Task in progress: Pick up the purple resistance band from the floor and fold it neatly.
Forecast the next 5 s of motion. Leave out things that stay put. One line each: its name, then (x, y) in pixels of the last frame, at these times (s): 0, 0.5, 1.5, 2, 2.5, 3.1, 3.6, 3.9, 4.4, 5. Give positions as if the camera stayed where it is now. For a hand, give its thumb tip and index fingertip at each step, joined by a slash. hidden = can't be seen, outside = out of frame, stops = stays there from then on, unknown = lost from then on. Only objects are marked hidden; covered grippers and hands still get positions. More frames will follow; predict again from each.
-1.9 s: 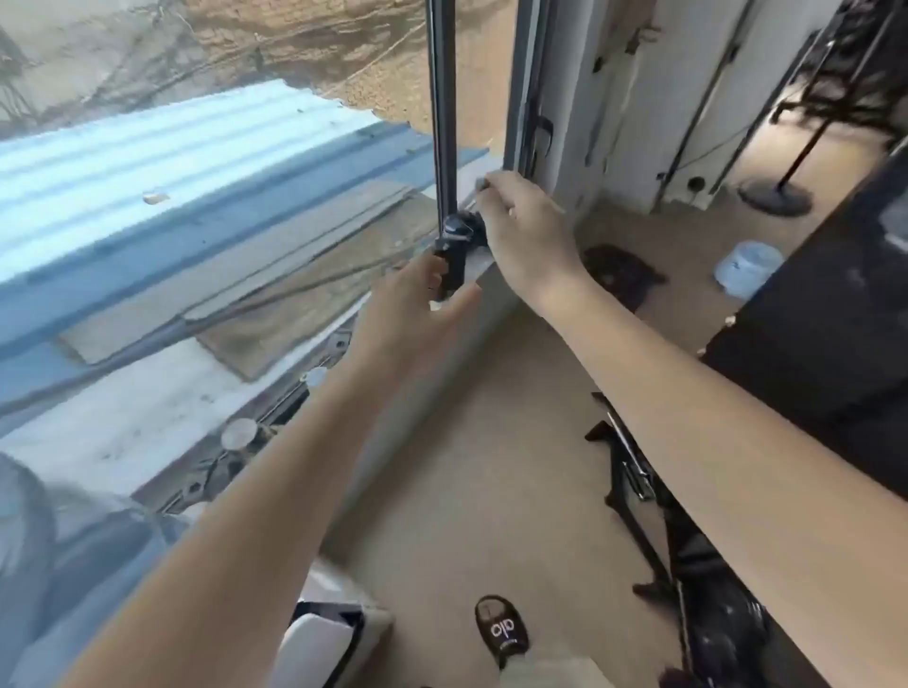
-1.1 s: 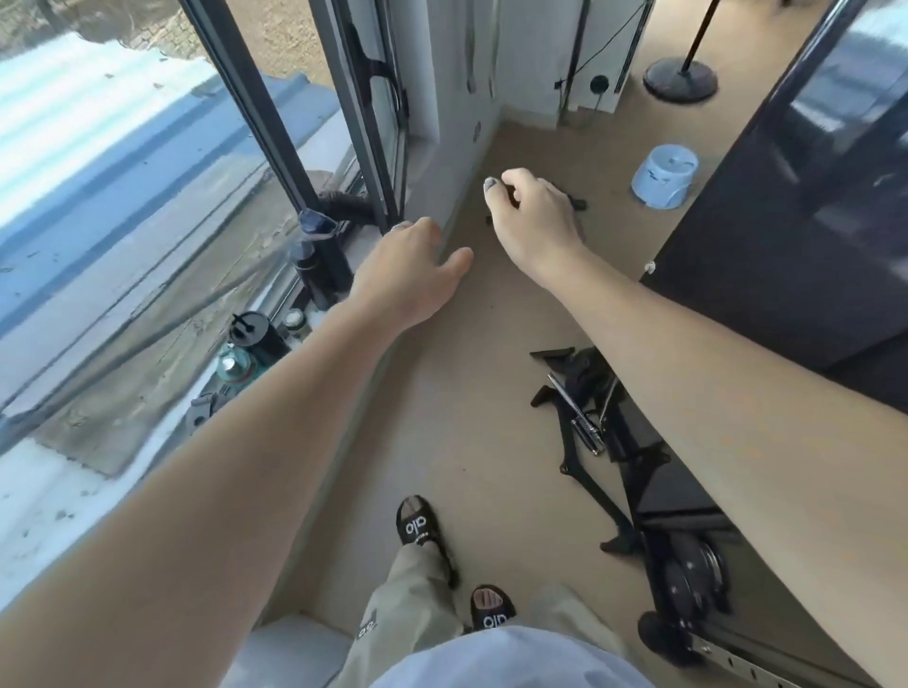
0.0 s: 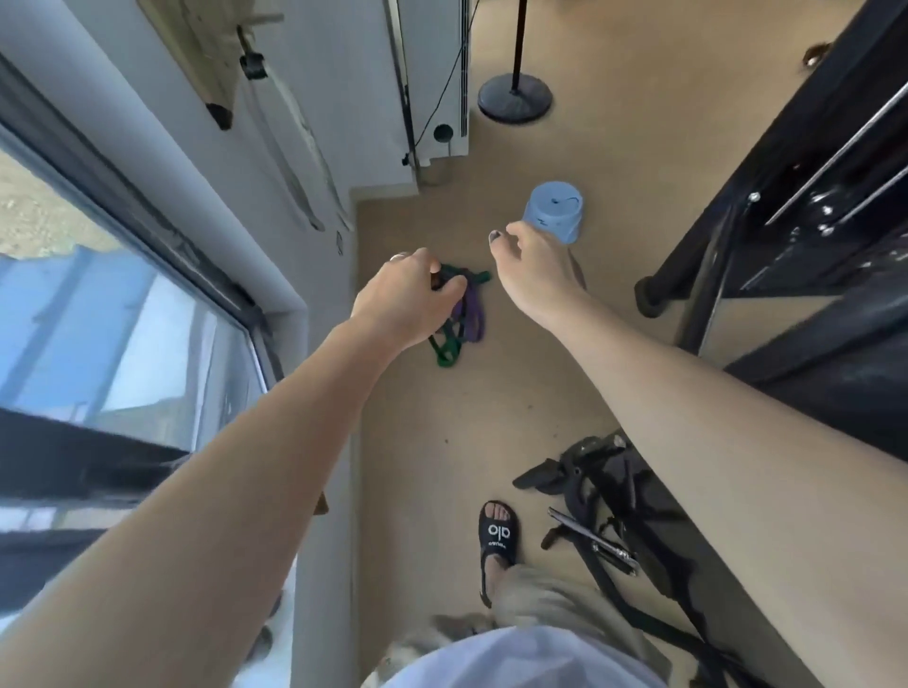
purple resistance band: (467, 312) (467, 312) (467, 312) (467, 312) (467, 312) (467, 312) (467, 312) (441, 303) (456, 259) (444, 234)
left hand: (457, 273)/(434, 270) (448, 114)/(434, 118) (483, 31)/(470, 50) (448, 25)/(434, 41) (395, 50)/(383, 68) (424, 191)/(419, 206) (449, 257)/(443, 268) (454, 259)/(445, 268) (461, 230)/(442, 235) (447, 195)/(440, 209)
right hand: (498, 229)/(508, 226) (476, 95)/(481, 107) (496, 16)/(499, 32) (454, 10)/(460, 19) (390, 37)/(395, 48) (413, 188)/(406, 198) (447, 263)/(440, 269) (451, 266)/(451, 268) (448, 232)/(450, 229) (435, 191)/(436, 184)

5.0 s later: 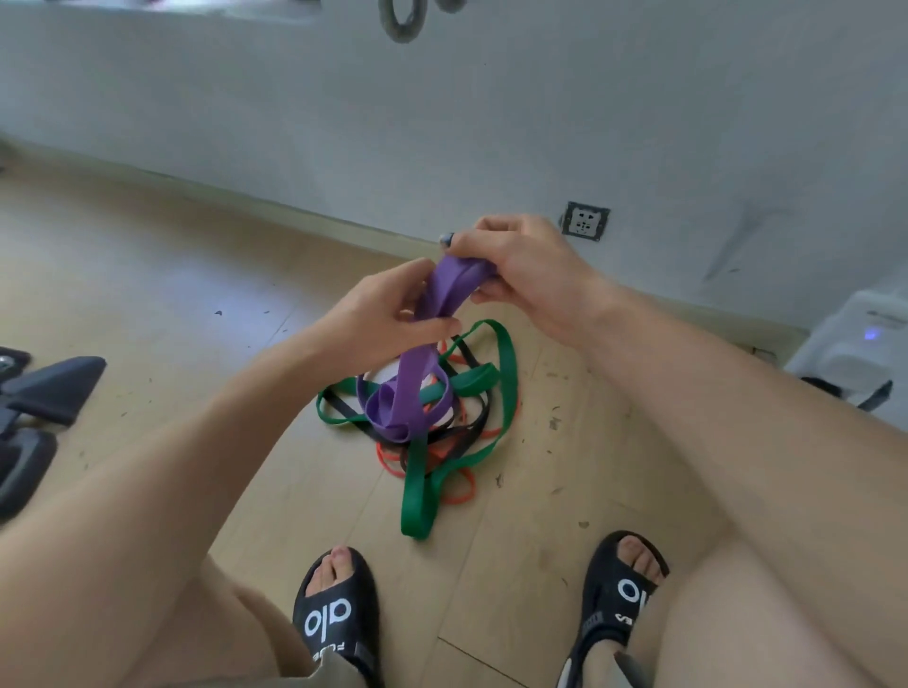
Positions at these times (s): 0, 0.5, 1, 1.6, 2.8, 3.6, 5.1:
purple resistance band: (423, 348) (437, 322) (435, 343) (419, 309) (406, 358) (409, 356) (421, 277)
left hand: (463, 327)/(439, 306) (485, 307)/(468, 294) (512, 314)/(492, 294) (453, 335)/(433, 303) (407, 350)/(403, 307) (415, 342)/(393, 320) (393, 305)/(392, 285)
right hand: (443, 246)/(470, 255) (516, 232)/(522, 235) (515, 227)/(491, 214) (464, 184)/(467, 189) (364, 246)/(379, 257) (415, 234)/(408, 281) (423, 229)/(427, 272)

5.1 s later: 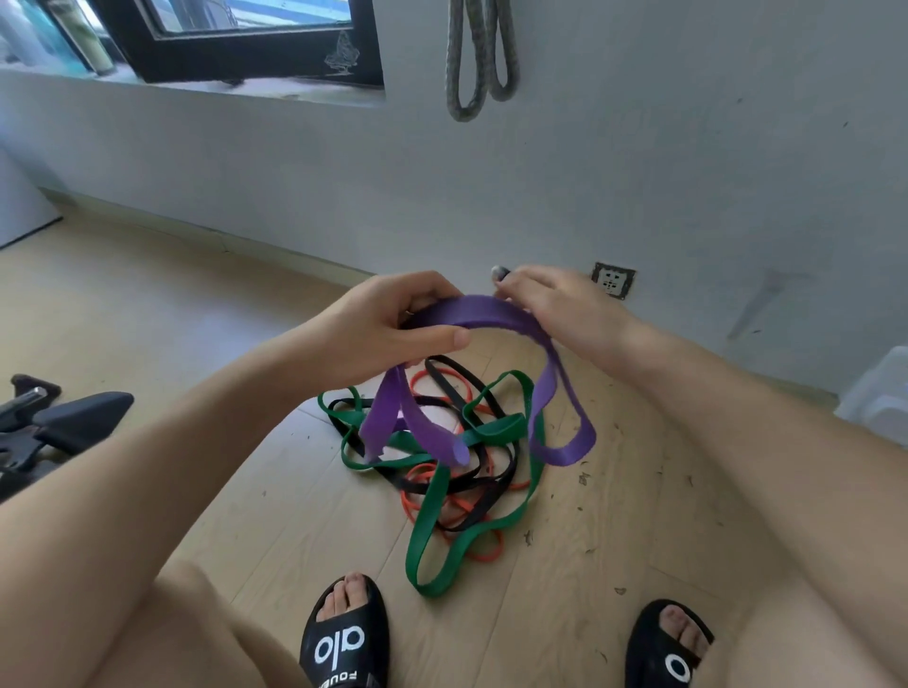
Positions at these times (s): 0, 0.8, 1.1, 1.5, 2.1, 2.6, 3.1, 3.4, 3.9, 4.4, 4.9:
purple resistance band: (471, 319) (490, 320) (475, 336) (489, 392) (475, 346) (499, 406) (476, 333) (492, 331) (472, 328) (497, 309) (493, 326)
left hand: (471, 333)/(466, 317) (487, 376)/(449, 355) (494, 363)/(461, 342) (479, 366)/(463, 354) (501, 363)/(486, 343) (505, 364)/(479, 355) (483, 356)/(471, 367) (480, 356)/(470, 356) (484, 340)/(478, 345) (458, 377)/(452, 368) (433, 357)/(431, 340)
right hand: (494, 269)/(491, 309) (510, 246)/(523, 268) (475, 289)/(486, 351) (482, 248)/(527, 291) (469, 297)/(487, 336) (494, 276)/(527, 308) (498, 282)/(515, 318) (498, 275)/(525, 313) (481, 299)/(488, 323) (526, 268)/(539, 295) (532, 302)/(554, 320)

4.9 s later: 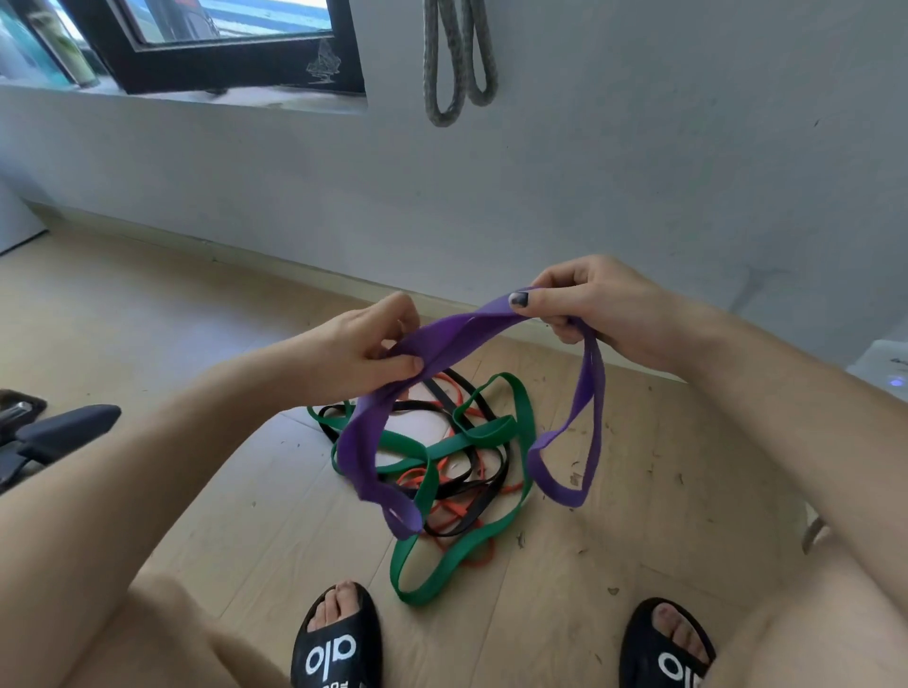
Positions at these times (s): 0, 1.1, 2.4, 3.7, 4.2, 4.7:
purple resistance band: (471, 329) (468, 358) (486, 325) (510, 367) (527, 390) (514, 382)
left hand: (414, 361)/(410, 345) (475, 388)/(433, 342) (471, 373)/(457, 363) (443, 360)/(433, 336) (452, 362)/(454, 351) (447, 351)/(439, 351)
right hand: (508, 304)/(530, 321) (463, 322)/(483, 351) (511, 288)/(539, 317) (501, 268)/(528, 299) (498, 259)/(523, 288) (517, 260)/(532, 283)

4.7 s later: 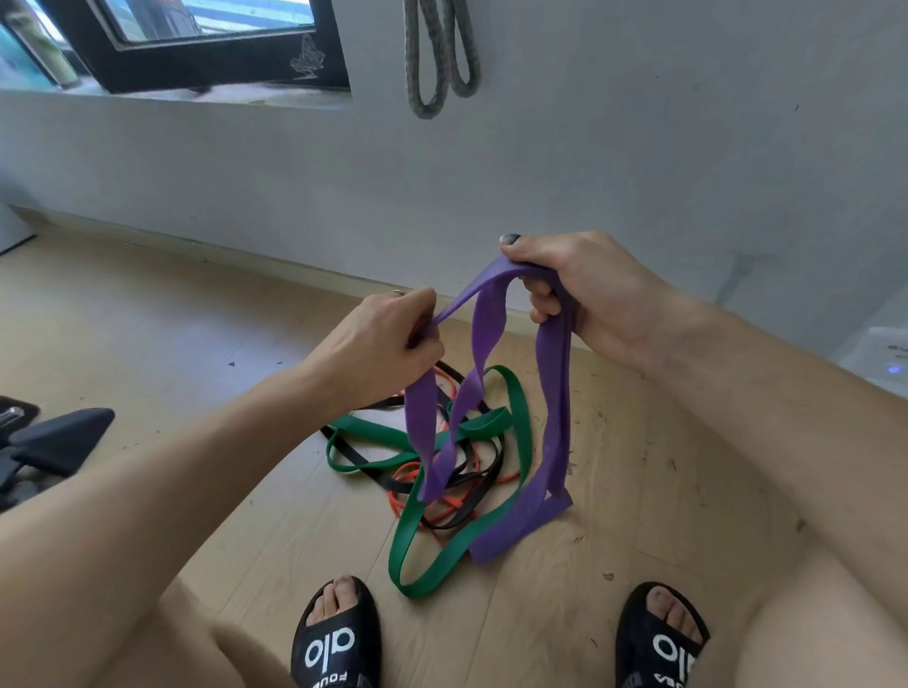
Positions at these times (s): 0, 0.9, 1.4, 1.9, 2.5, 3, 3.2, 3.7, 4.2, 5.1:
purple resistance band: (499, 369) (505, 375) (523, 341) (509, 300) (453, 421) (535, 380) (530, 385) (524, 375) (471, 413) (443, 346)
left hand: (433, 340)/(425, 341) (462, 335)/(458, 331) (413, 352)/(421, 345) (378, 361)/(383, 374) (440, 365)/(440, 357) (404, 398)/(406, 393) (398, 408)/(408, 401) (337, 345)/(329, 324) (461, 378)/(430, 358) (409, 425)/(405, 385)
right hand: (498, 247)/(514, 270) (490, 245)/(510, 273) (505, 234)/(524, 256) (557, 278)/(574, 302) (432, 401)/(438, 364) (513, 327)/(514, 306) (530, 312)/(546, 288) (514, 329)/(512, 317) (464, 366)/(453, 345) (467, 347)/(447, 319)

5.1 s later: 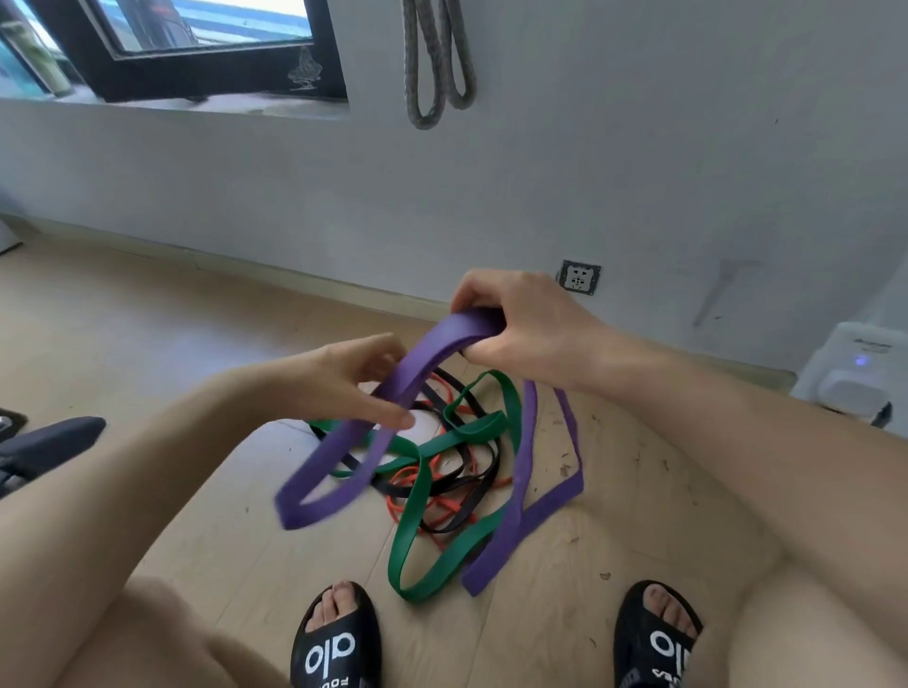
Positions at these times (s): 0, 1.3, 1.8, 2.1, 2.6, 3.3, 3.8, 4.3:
purple resistance band: (447, 348) (449, 350) (455, 337) (453, 350) (464, 384) (475, 411) (474, 433) (484, 424)
left hand: (415, 425)/(408, 387) (416, 443)/(412, 410) (451, 364)/(435, 345) (435, 330)/(428, 330) (460, 385)/(438, 386) (479, 382)/(463, 369) (490, 401)/(483, 371) (508, 416)/(493, 381)
right hand: (471, 349)/(451, 322) (470, 349)/(448, 309) (486, 347)/(460, 302) (484, 381)/(464, 345) (481, 338)/(446, 292) (448, 321)/(451, 315) (429, 310)/(447, 301) (434, 322)/(456, 296)

